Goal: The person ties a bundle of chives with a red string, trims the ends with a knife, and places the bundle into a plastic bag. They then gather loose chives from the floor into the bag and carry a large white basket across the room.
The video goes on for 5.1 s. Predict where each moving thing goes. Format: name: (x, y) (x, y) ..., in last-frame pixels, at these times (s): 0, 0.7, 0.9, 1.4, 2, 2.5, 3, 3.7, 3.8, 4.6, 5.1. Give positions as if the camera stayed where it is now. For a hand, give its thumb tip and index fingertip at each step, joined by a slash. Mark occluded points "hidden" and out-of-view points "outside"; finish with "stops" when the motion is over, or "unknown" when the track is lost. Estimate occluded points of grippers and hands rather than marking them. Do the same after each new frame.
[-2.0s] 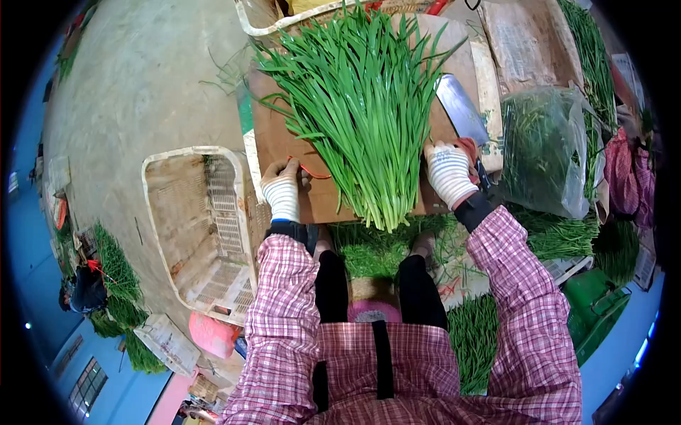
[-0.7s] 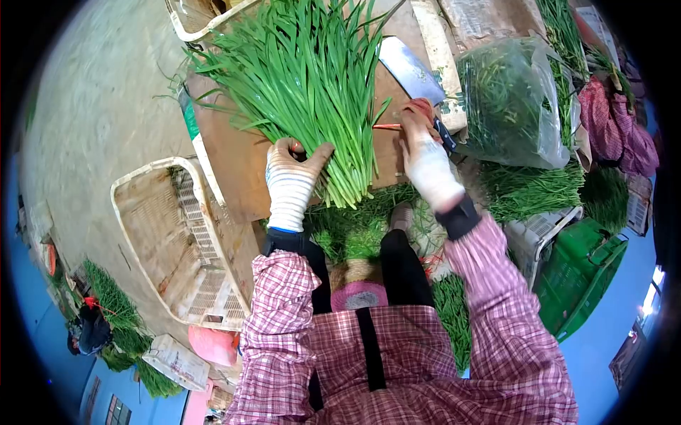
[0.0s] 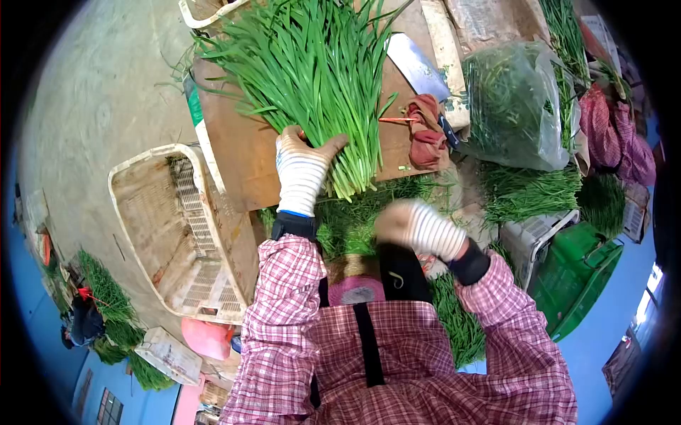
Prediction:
bundle of long green chives: (322, 85) (317, 90) (317, 90) (303, 89) (298, 85) (294, 88) (293, 86) (290, 87) (293, 86) (311, 84) (309, 96)
red string: (394, 120) (391, 115) (377, 117) (299, 142) (297, 143) (287, 140) (288, 149) (288, 146) (288, 148) (355, 125) (388, 116)
left hand: (341, 140)/(298, 134) (269, 143)/(273, 146) (287, 146)/(287, 146) (317, 145)/(299, 145) (298, 155)/(289, 146) (291, 147)/(287, 142) (287, 153)/(272, 142) (280, 150)/(277, 147) (284, 152)/(281, 149) (340, 154)/(323, 105) (245, 156)/(235, 136)
right hand: (383, 236)/(379, 224) (414, 109)/(414, 107) (398, 99)/(391, 104) (329, 116)/(330, 119) (306, 141)/(301, 131) (298, 141)/(299, 134) (290, 143)/(290, 131) (291, 151)/(290, 137) (292, 149)/(292, 139) (333, 112)/(328, 113) (397, 114)/(395, 121)

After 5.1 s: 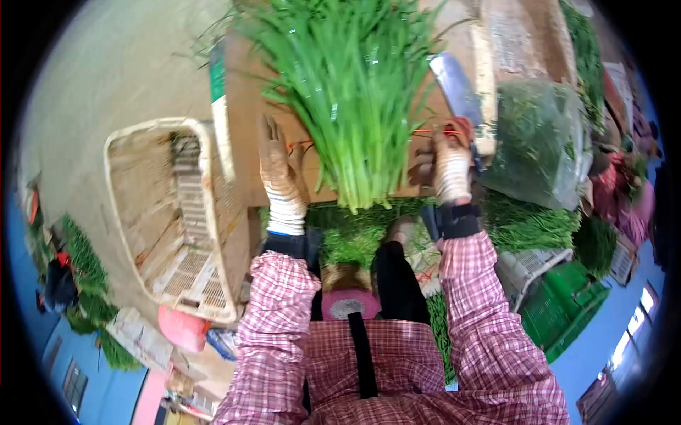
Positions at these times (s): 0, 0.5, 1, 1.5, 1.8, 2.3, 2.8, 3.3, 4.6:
bundle of long green chives: (354, 96) (354, 96) (350, 89) (329, 85) (318, 81) (316, 75) (315, 78) (345, 96) (359, 78)
red string: (424, 132) (295, 138) (317, 155) (315, 137) (295, 139) (298, 141) (296, 135) (408, 142) (353, 133)
left hand: (275, 145)/(262, 120) (284, 123)/(280, 123) (325, 152)/(323, 144) (320, 143)/(319, 138) (303, 145)/(299, 134) (285, 151)/(285, 136) (298, 149)/(295, 140) (298, 146)/(301, 151) (354, 143)/(350, 136)
right hand: (437, 131)/(431, 139) (433, 130)/(429, 129) (395, 131)/(391, 127) (351, 127)/(338, 118) (303, 135)/(292, 126) (310, 134)/(282, 112) (296, 132)/(279, 119) (430, 145)/(429, 136) (363, 132)/(363, 123)

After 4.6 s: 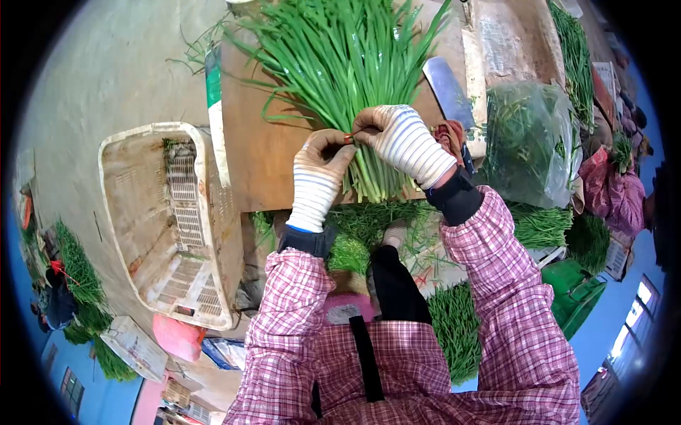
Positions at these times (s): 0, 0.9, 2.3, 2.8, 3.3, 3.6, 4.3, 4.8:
bundle of long green chives: (354, 83) (348, 90) (359, 81) (370, 71) (369, 80) (367, 81) (365, 66) (368, 76)
red string: (349, 136) (334, 144) (370, 139) (378, 137) (384, 135) (381, 133) (387, 130) (391, 128)
left hand: (350, 146)/(346, 140) (339, 148)/(327, 139) (386, 163)/(379, 99) (399, 155)/(401, 101) (346, 144)/(347, 134) (358, 140)/(357, 130) (401, 158)/(402, 95) (363, 152)/(317, 125)
right hand: (359, 135)/(358, 127) (343, 139)/(350, 133) (387, 131)/(383, 129) (422, 101)/(420, 99) (417, 139)/(414, 125) (399, 133)/(403, 125) (400, 116)/(393, 113) (443, 121)/(430, 112)

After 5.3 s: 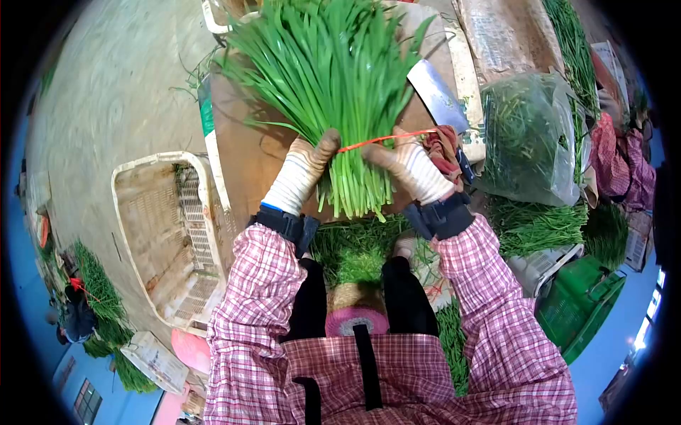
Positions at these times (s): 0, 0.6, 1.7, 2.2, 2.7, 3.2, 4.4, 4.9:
bundle of long green chives: (338, 93) (367, 73) (365, 96) (358, 98) (383, 83) (359, 82) (369, 79) (356, 84)
red string: (370, 141) hidden (323, 145) (318, 140) (297, 116) (301, 113) hidden (313, 127)
left hand: (336, 137)/(332, 127) (339, 191)/(335, 154) (304, 192)/(260, 122) (320, 161)/(289, 113) (315, 163)/(289, 115) (313, 139)/(287, 94) (313, 136)/(289, 105) (325, 142)/(302, 102)
right hand: (365, 151)/(364, 128) (397, 148)/(387, 128) (359, 168)/(361, 148) (335, 149)/(332, 132) (286, 80)/(283, 84) (314, 127)/(330, 123) (276, 79)/(278, 82) (335, 100)/(328, 100)

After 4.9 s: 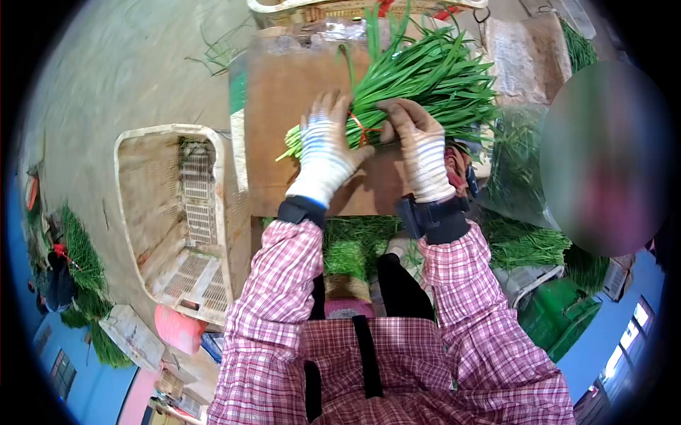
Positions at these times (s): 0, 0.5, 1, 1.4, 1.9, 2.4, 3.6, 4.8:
bundle of long green chives: (396, 93) (413, 99) (418, 96) (400, 98) (416, 93) stops
red string: (362, 130) hidden hidden hidden (350, 141) stops
clear plastic bag of chive scraps: (516, 165) (516, 165) (516, 165) (516, 165) (516, 165) (524, 161) (512, 180) (510, 199)
left hand: (364, 143)/(351, 103) (307, 126)/(306, 110) (317, 131)/(309, 113) (332, 130)/(339, 98) (558, 229)/(548, 201) (589, 233)/(587, 229) (544, 271)/(542, 265) (533, 283)/(537, 276)
right hand: (390, 111)/(381, 109) (342, 130)/(348, 133) (364, 122)/(357, 111) (390, 154)/(381, 146) (528, 284)/(519, 281) (552, 223)/(549, 217) (540, 266)/(541, 265) (609, 235)/(605, 233)

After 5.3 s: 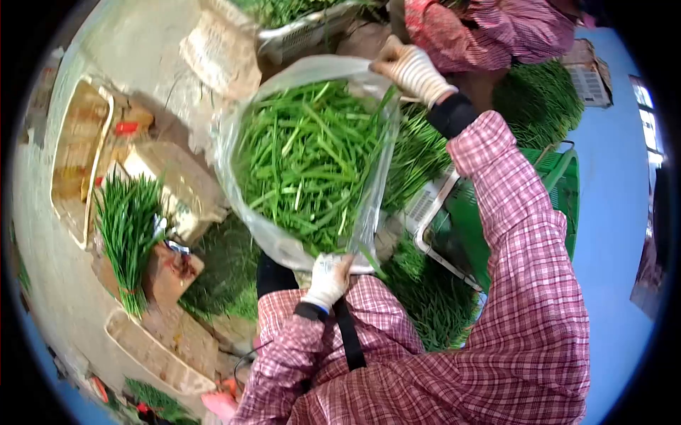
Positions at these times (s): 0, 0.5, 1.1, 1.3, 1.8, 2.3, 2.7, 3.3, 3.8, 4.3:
clear plastic bag of chive scraps: (311, 165) (299, 156) (295, 157) (295, 159) (311, 158) (318, 150) (319, 154) (318, 156) (334, 154) (314, 145)
tan woven sack: (362, 42) (362, 42) (398, 68) (398, 85) (387, 101) (367, 103) stops
left hand: (349, 269)/(352, 256) (357, 235)/(357, 222) (337, 274)/(334, 264) (336, 269)/(336, 253) (346, 264)/(349, 249) (318, 245)/(317, 239) (327, 257)/(327, 250) (274, 228)/(255, 219) (263, 224)/(244, 217) (203, 308)/(191, 303)
right hand: (374, 67)/(383, 63) (314, 72)/(317, 67) (427, 116)/(430, 120) (426, 146)/(429, 148) (403, 158)/(415, 148) (365, 214)/(357, 222) (363, 223)/(372, 213) (270, 198)/(261, 171) (298, 198)/(289, 181) (287, 211)/(275, 179)

